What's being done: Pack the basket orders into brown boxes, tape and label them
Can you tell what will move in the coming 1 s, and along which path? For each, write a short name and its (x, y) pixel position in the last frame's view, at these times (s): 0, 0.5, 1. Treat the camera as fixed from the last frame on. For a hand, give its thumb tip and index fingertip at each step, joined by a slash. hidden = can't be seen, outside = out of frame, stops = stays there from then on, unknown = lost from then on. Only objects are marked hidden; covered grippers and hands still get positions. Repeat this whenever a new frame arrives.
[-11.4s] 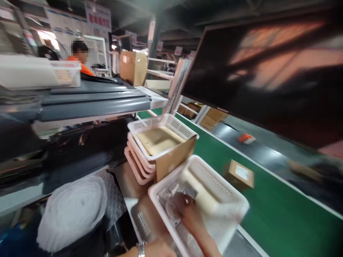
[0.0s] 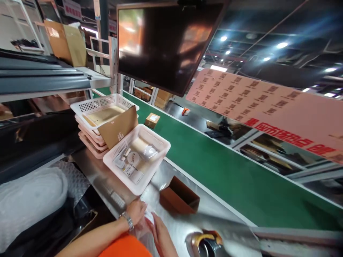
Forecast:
bubble wrap sheet: (146, 228) (144, 228) (152, 219)
right hand: (150, 224)/(147, 214) (144, 218)/(139, 217) (148, 197)/(146, 198)

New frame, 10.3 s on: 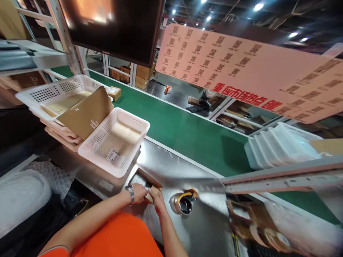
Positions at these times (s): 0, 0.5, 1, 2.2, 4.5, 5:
brown cardboard box: (146, 186) (145, 187) (145, 185) (147, 195) (143, 203) (144, 205)
yellow tape dispenser: (184, 202) (184, 202) (184, 202) (185, 198) (153, 204) (166, 222)
left hand: (144, 200)/(144, 199) (142, 197)/(138, 188) (142, 187)/(136, 168) (140, 177)/(142, 177) (137, 185)/(138, 180) (145, 202)/(152, 190)
right hand: (149, 187)/(152, 183) (149, 189)/(152, 184) (163, 181)/(155, 185) (172, 195)/(181, 189) (153, 212)/(156, 202) unknown

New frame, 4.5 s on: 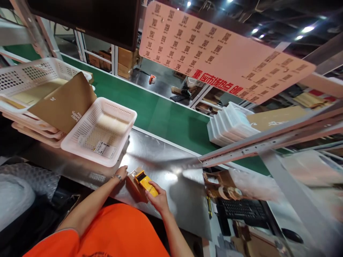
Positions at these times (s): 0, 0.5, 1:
brown cardboard box: (136, 186) (137, 186) (149, 190)
yellow tape dispenser: (145, 183) (155, 194) (166, 206)
left hand: (129, 172)/(129, 168) (138, 185)/(143, 174) (142, 194)/(151, 180)

